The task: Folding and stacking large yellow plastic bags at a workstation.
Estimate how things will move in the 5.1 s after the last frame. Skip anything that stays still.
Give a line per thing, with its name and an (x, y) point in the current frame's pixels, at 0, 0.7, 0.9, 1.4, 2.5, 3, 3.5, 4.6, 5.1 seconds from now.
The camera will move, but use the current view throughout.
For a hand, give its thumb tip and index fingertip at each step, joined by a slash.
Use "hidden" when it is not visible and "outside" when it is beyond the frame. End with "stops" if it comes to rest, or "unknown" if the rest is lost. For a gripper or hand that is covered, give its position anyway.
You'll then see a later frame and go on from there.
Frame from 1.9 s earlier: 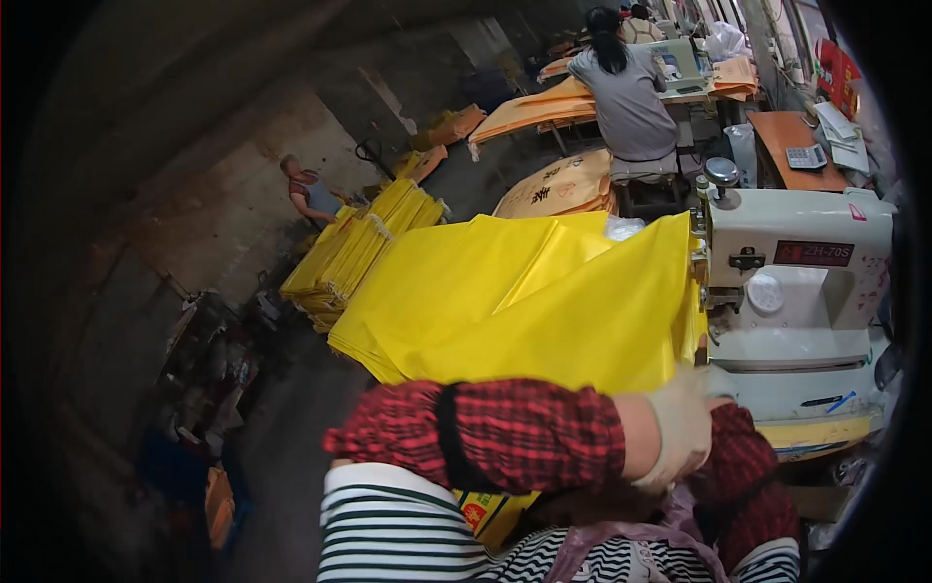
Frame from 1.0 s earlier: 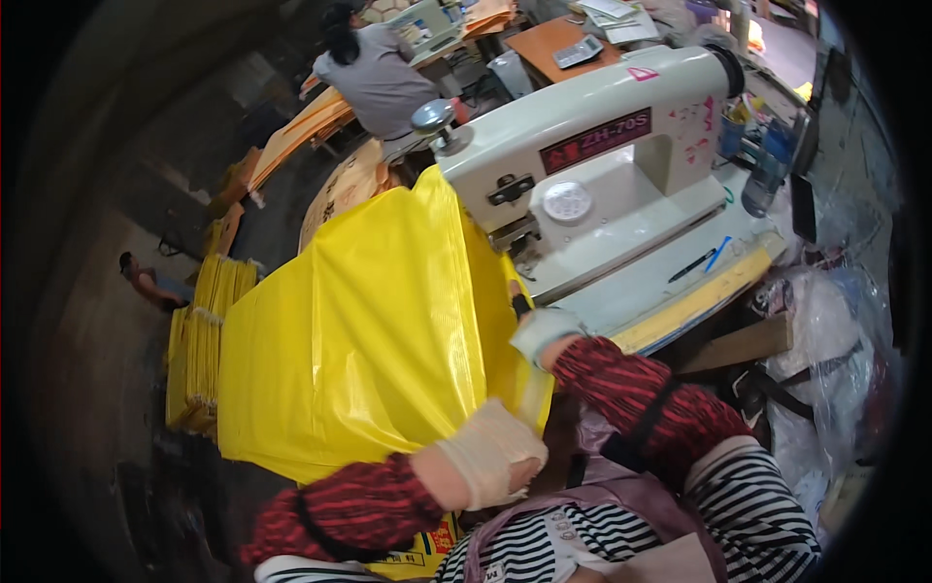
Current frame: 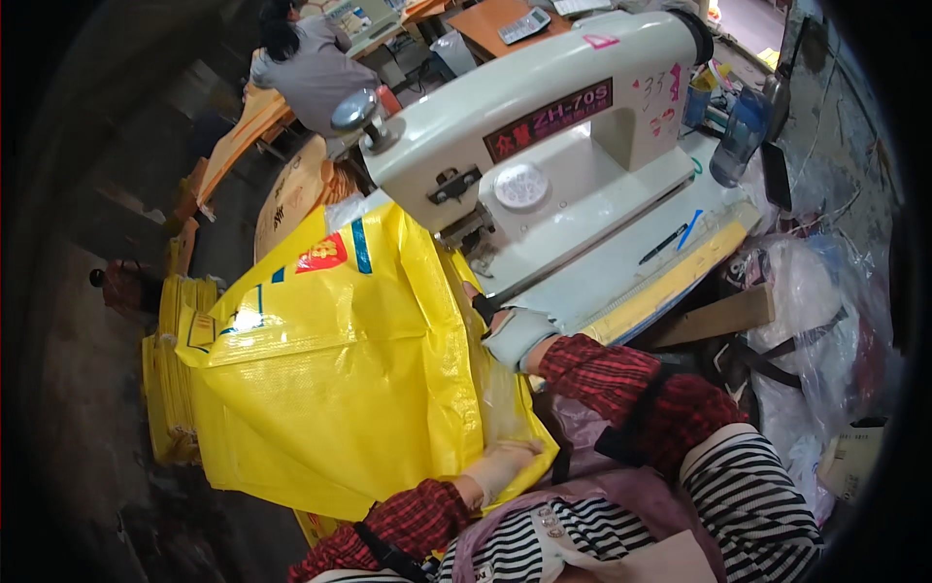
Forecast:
yellow printed plastic feed bag: (349, 357) (345, 361) (348, 356) (348, 360) (362, 350) (355, 330) (300, 262) (277, 368) (212, 411)
left hand: (525, 456)/(530, 451) (453, 434)/(440, 410) (492, 424)/(482, 397) (498, 382)/(484, 381) (579, 456)/(543, 418) (517, 455)/(513, 437) (448, 311)/(441, 306) (167, 359)/(171, 352) (205, 489)/(203, 476)
right hand: (490, 337)/(483, 287) (557, 442)/(532, 444) (553, 440)/(527, 435) (543, 452)/(532, 444) (535, 401)/(528, 388) (502, 355)/(512, 352) (491, 314)/(495, 327) (527, 361)/(496, 318) (473, 388)/(462, 374)

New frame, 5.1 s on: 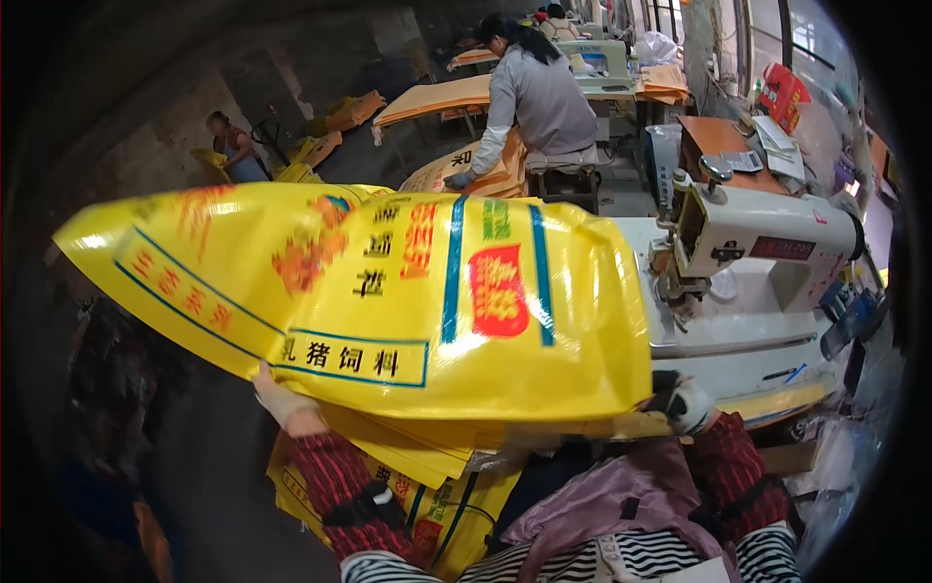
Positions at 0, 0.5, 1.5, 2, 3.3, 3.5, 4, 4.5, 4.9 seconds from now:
yellow printed plastic feed bag: (371, 291) (394, 373) (429, 368) (414, 383) (421, 379) (399, 390) (417, 382) (350, 453) (329, 503)
left hand: (260, 359)/(265, 345) (307, 450)/(303, 450) (368, 420)/(350, 415) (417, 526)/(419, 529) (435, 536)/(442, 544) (433, 550)/(433, 551) (433, 537)/(433, 536) outside outside
right hand: (644, 406)/(636, 392) (603, 440)/(606, 429) (673, 392)/(668, 390) (649, 396)/(658, 394) (658, 390)/(664, 393) (645, 390)/(652, 391) (656, 390)/(662, 391) (550, 474)/(554, 467) (506, 495)/(510, 486)

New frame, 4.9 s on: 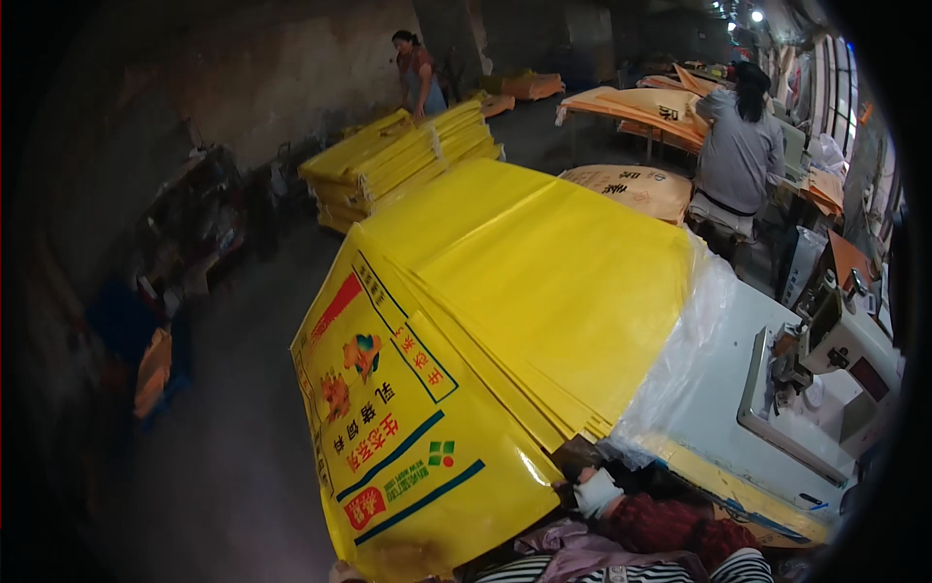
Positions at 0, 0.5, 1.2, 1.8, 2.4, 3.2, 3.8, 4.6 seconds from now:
yellow printed plastic feed bag: (390, 415) (399, 425) (417, 407) stops
left hand: (352, 556)/(354, 557) (368, 560)/(374, 561) (398, 520)/(395, 519) (611, 534)/(621, 532) (628, 547)/(632, 547) (634, 547)/(635, 548) (644, 552)/(643, 552) (611, 552)/(610, 553)
right hand: (561, 489)/(567, 482) (576, 478)/(583, 469) (600, 470)/(605, 468) (616, 489)/(620, 479) (634, 534)/(644, 532) (707, 477)/(707, 472) stops

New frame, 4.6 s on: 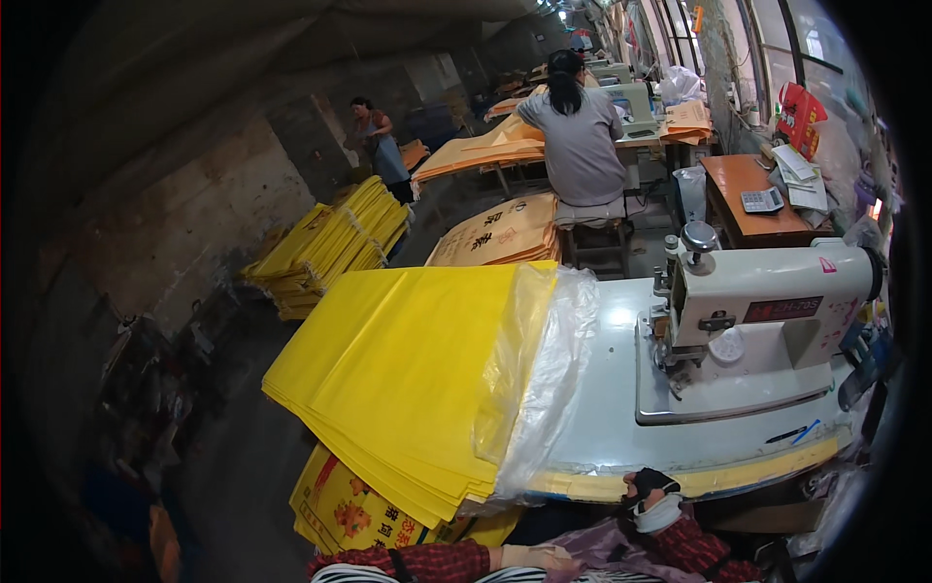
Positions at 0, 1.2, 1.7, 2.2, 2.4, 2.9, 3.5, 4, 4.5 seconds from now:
yellow plastic feed bag with clear liner: (412, 364) (412, 364) (412, 364) (412, 364) (412, 364) (412, 364) (412, 364) (412, 364) (434, 362)
left hand: (559, 579)/(565, 577) (566, 575)/(578, 574) (583, 576)/(594, 576) (621, 568)/(632, 564) (571, 569)/(584, 565) (448, 493)/(535, 472) outside (446, 388)/(432, 384) (538, 383)/(531, 383)
right hand: (631, 486)/(630, 481) (633, 485)/(630, 481) (631, 484)/(631, 482) (633, 487)/(633, 484) (634, 483)/(633, 482) (633, 487)/(632, 481) (638, 489)/(637, 488) (631, 492)/(633, 487) (580, 425)/(582, 419)

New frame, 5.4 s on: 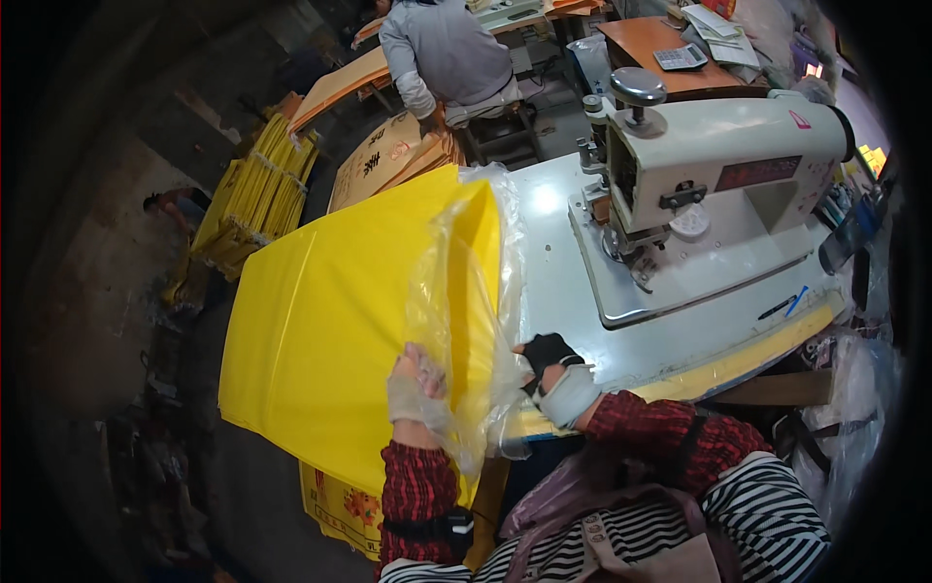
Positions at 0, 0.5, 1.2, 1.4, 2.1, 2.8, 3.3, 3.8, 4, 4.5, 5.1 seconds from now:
yellow plastic feed bag with clear liner: (357, 321) (391, 354) (390, 366) (395, 369) (352, 401) (359, 407) (348, 426) (374, 422) (374, 426) (384, 440) (413, 357)
left hand: (404, 340)/(413, 358) (398, 511)/(384, 501) (289, 493)/(285, 488) (281, 501)/(277, 495) (306, 572)/(291, 571) (372, 522)/(365, 521) outside/(308, 580) (316, 561)/(315, 534) (316, 570)/(312, 547) outside/(270, 571) (493, 194)/(490, 189)
right hand: (520, 383)/(517, 360) (454, 397)/(461, 392) (551, 285)/(549, 259) (503, 352)/(494, 338) (453, 287)/(448, 273) (530, 433)/(524, 417) (533, 407)/(524, 394) (555, 395)/(546, 388) (566, 408)/(553, 400) (580, 414)/(564, 409) (644, 455)/(635, 441)

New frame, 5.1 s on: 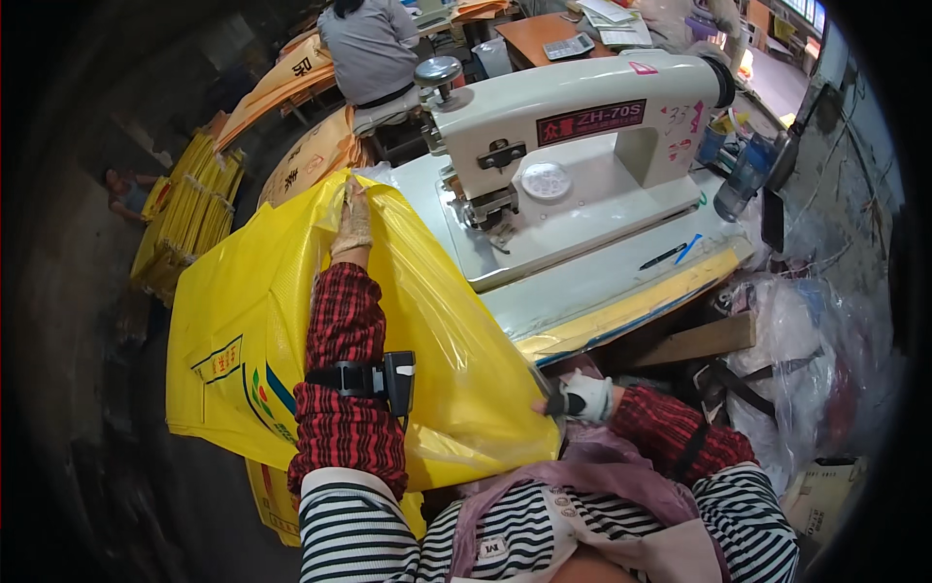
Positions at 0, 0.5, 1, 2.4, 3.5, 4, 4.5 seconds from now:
yellow plastic feed bag with clear liner: (313, 343) (347, 344) (342, 279) (325, 333) (294, 276) (324, 276) (346, 266)
left hand: (360, 187)/(363, 184) (455, 225)/(445, 222) (398, 310)/(388, 302) (476, 429)/(470, 421) (492, 359)/(482, 354) (474, 396)/(461, 379) (470, 424)/(463, 414)
right hand: (535, 412)/(529, 402) (582, 425)/(573, 397) (511, 332)/(506, 305) (523, 352)/(515, 303) (502, 321)/(499, 270) (482, 328)/(493, 276) (489, 325)/(498, 291)

